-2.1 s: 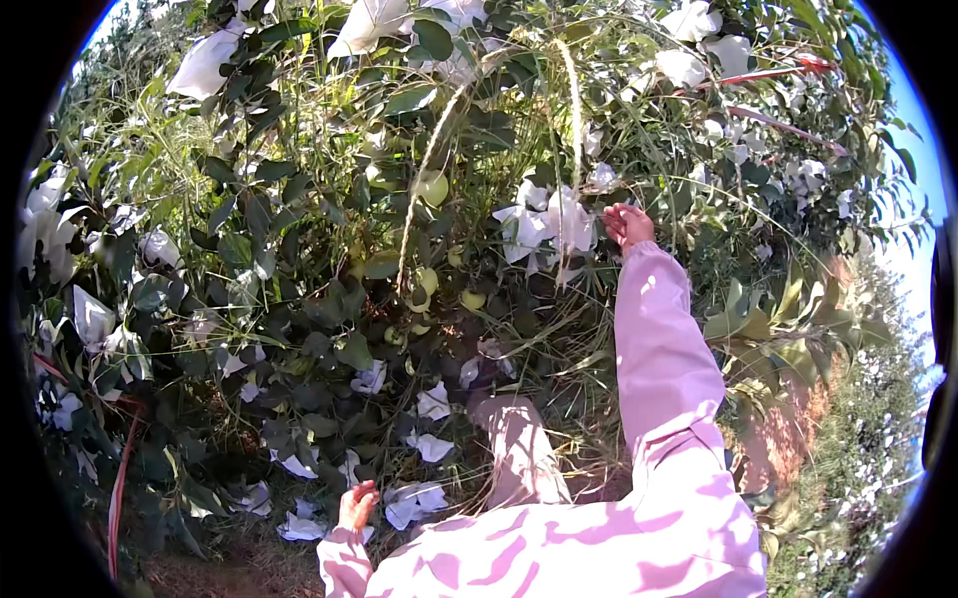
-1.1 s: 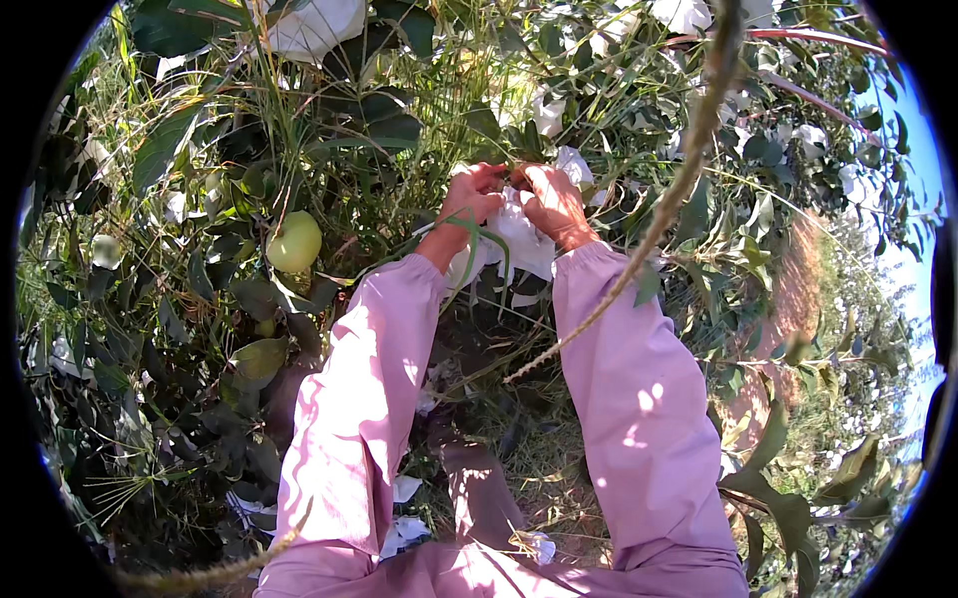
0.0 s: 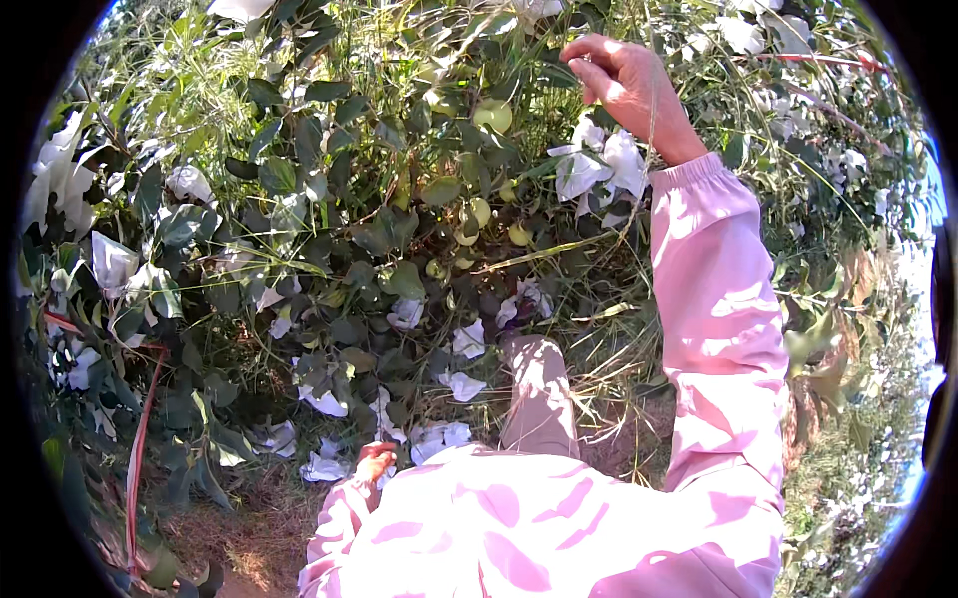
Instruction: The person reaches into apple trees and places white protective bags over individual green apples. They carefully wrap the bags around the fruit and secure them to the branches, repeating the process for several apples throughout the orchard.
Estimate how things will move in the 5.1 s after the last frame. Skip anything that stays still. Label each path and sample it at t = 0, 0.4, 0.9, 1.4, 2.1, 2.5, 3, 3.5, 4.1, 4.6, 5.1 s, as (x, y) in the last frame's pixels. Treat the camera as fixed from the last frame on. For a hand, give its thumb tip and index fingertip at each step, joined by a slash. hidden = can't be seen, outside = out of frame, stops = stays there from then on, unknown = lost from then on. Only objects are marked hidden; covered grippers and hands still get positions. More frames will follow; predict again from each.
white paper fruit bag: outside outside outside outside outside outside outside (551, 5) (553, 14) (538, 153) (505, 286)
left hand: (387, 451)/(389, 443) (375, 502)/(376, 495) (371, 491)/(372, 483) (389, 434)/(391, 424) (381, 414)/(381, 404) (380, 252)/(388, 230) outside outside (512, 33)/(513, 27) (447, 62)/(456, 58) (422, 321)/(430, 315)
right hand: (578, 69)/(567, 61) (645, 309)/(647, 297) (648, 323)/(649, 306) (577, 289)/(573, 269) (580, 102)/(578, 97) (586, 39)/(585, 46) outside outside (541, 30)/(548, 21) (555, 169)/(552, 155) (516, 268)/(503, 258)

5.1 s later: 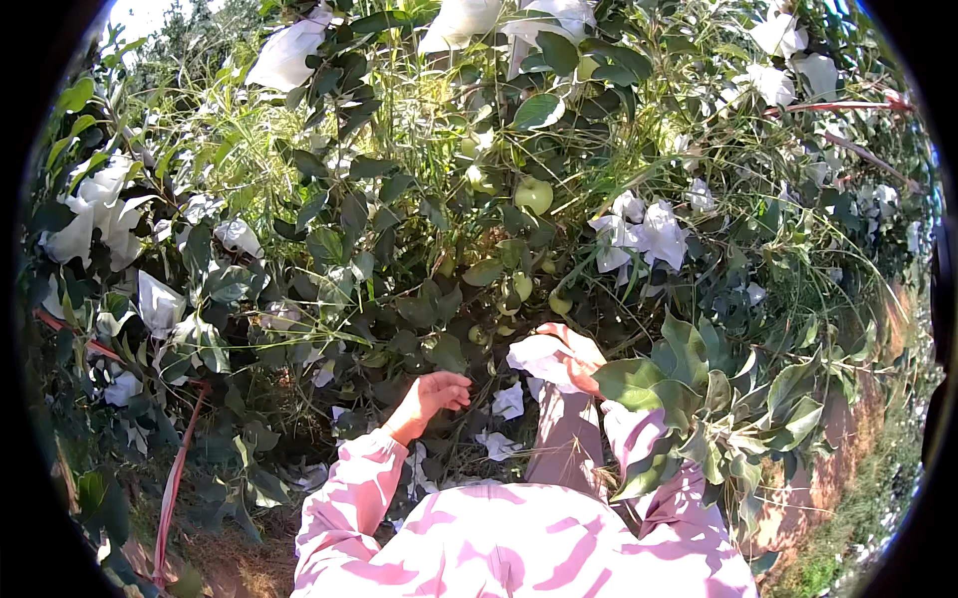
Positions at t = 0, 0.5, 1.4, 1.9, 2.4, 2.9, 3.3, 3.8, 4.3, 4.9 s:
white paper fruit bag: (286, 55) (286, 55) (314, 39) (304, 55) (298, 59) (287, 61) (306, 52) (315, 55) (348, 99) (504, 413)
left hand: (461, 389)/(468, 383) (402, 353)/(407, 321) (303, 45)/(306, 31) (295, 47)/(300, 40) (297, 38)/(296, 36) (257, 57)/(261, 55) (276, 41)/(284, 37) (316, 75)/(310, 57) (343, 120)/(340, 100) (436, 457)/(444, 443)
right hand: (553, 341)/(541, 331) (429, 310)/(420, 295) (355, 16)/(340, 15) (329, 45)/(313, 21) (321, 39)/(308, 16) (359, 15)/(346, 2) (325, 69)/(338, 58) (317, 93)/(314, 105) (347, 141)/(358, 149) (486, 413)/(493, 412)

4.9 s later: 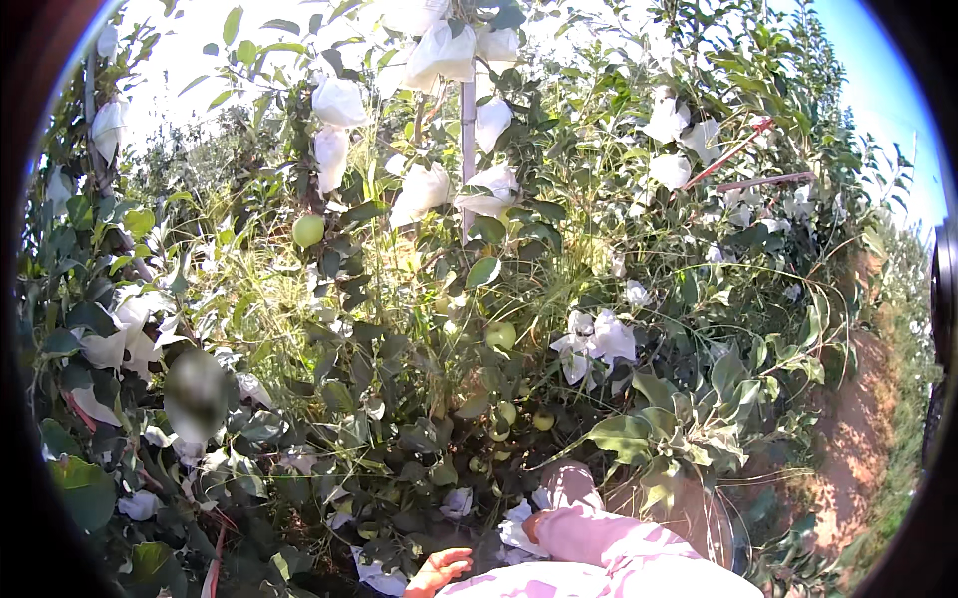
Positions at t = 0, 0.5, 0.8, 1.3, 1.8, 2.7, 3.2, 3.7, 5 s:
left hand: (464, 568)/(469, 556) outside outside outside outside outside (457, 515)/(454, 503) (425, 534)/(414, 532) (430, 529)/(426, 526)
right hand: (502, 531)/(508, 529) (538, 525)/(532, 514) (594, 459)/(589, 453) (625, 441)/(618, 429) (678, 447)/(680, 441) (691, 450)/(698, 447) (703, 459)/(700, 451) unknown

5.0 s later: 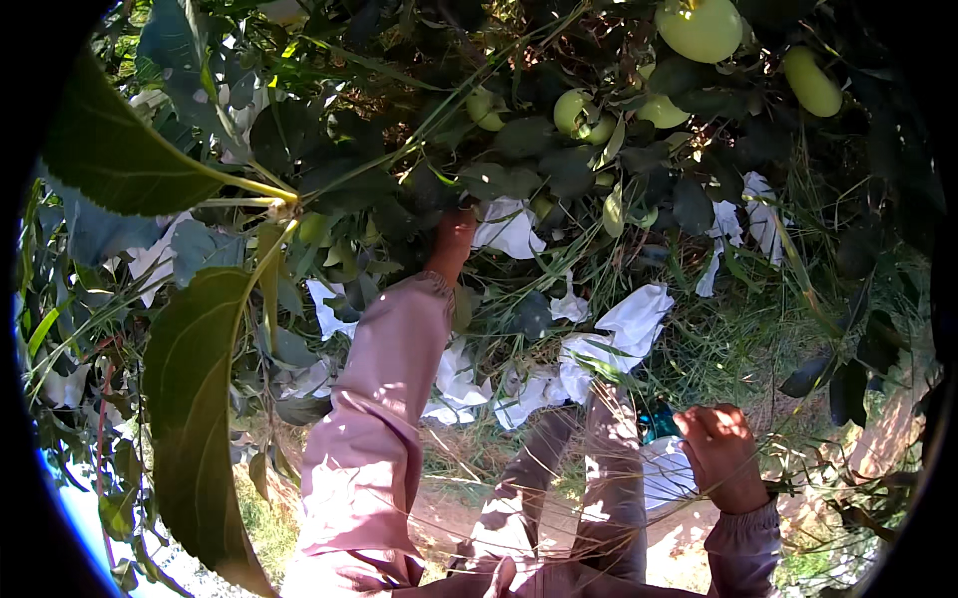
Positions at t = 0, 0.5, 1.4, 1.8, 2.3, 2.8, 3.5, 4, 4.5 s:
left hand: (465, 219)/(463, 209) (470, 300)/(465, 284) unknown
right hand: (685, 440)/(686, 416) (729, 485)/(731, 455) unknown

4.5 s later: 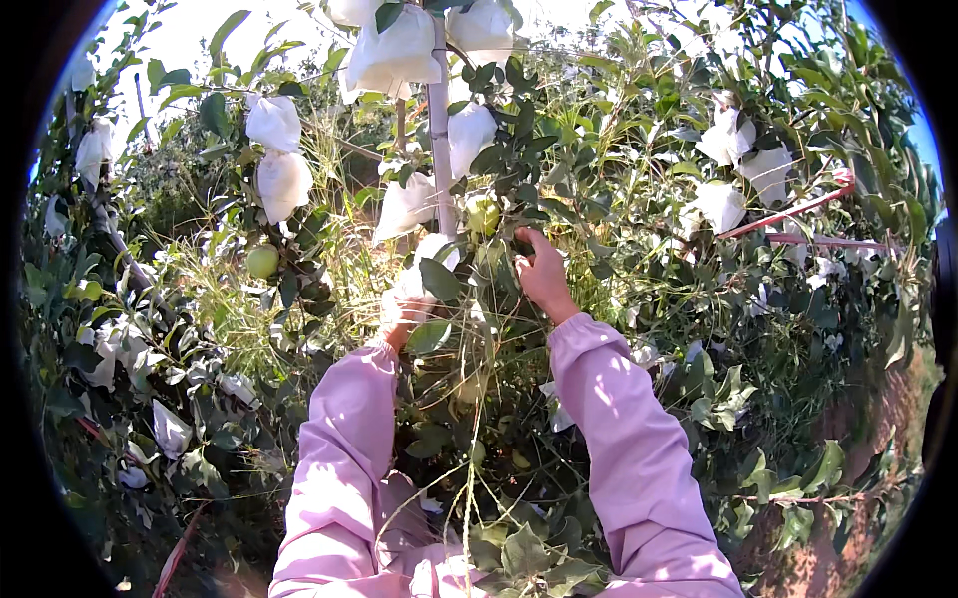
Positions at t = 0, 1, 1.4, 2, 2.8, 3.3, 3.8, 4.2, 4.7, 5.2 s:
white paper fruit bag: (469, 136) (469, 136) (469, 136) (472, 135) (473, 130) (467, 137) (443, 145) (426, 141) stops
left hand: (429, 292)/(431, 290) (433, 135)/(430, 123) (355, 34)/(357, 29) (445, 124)/(451, 115) (463, 147)/(438, 111) (454, 166)/(450, 168) (400, 146)/(411, 145) (396, 131)/(408, 124) (402, 137)/(413, 124) (402, 140)/(411, 127)
right hand: (524, 256)/(522, 232) (507, 113)/(497, 103) (455, 63)/(445, 66) (504, 107)/(493, 103) (491, 100)/(492, 88) (492, 139)/(505, 113) (494, 143)/(505, 122) (493, 111)/(489, 87) (482, 117)/(481, 80) (466, 118)/(465, 88)

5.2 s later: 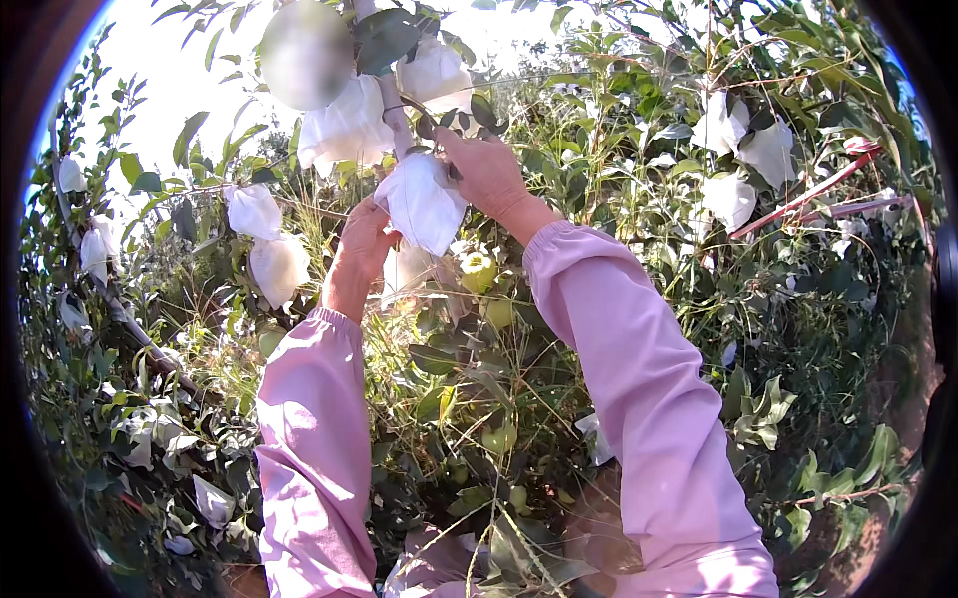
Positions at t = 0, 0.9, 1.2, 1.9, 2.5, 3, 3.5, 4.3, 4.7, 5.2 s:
white paper fruit bag: (422, 202) (443, 202) (451, 198) (431, 230) (440, 586) hidden hidden hidden hidden hidden
left hand: (392, 203)/(400, 188) (400, 189)/(409, 202) (413, 183)/(420, 193) (412, 205)/(416, 202) (458, 552)/(462, 543) (244, 220)/(243, 207) (233, 189)/(230, 169) (233, 190)/(222, 168) (255, 192)/(234, 186) (242, 195)/(229, 190)
right hand: (451, 169)/(441, 139) (476, 165)/(492, 132) (479, 173)/(483, 145) (467, 265)/(454, 247) (485, 450)/(460, 440) (285, 186)/(279, 183) (259, 189)/(260, 167) (276, 175)/(265, 162) (262, 178)/(250, 169) (262, 183)/(249, 163)

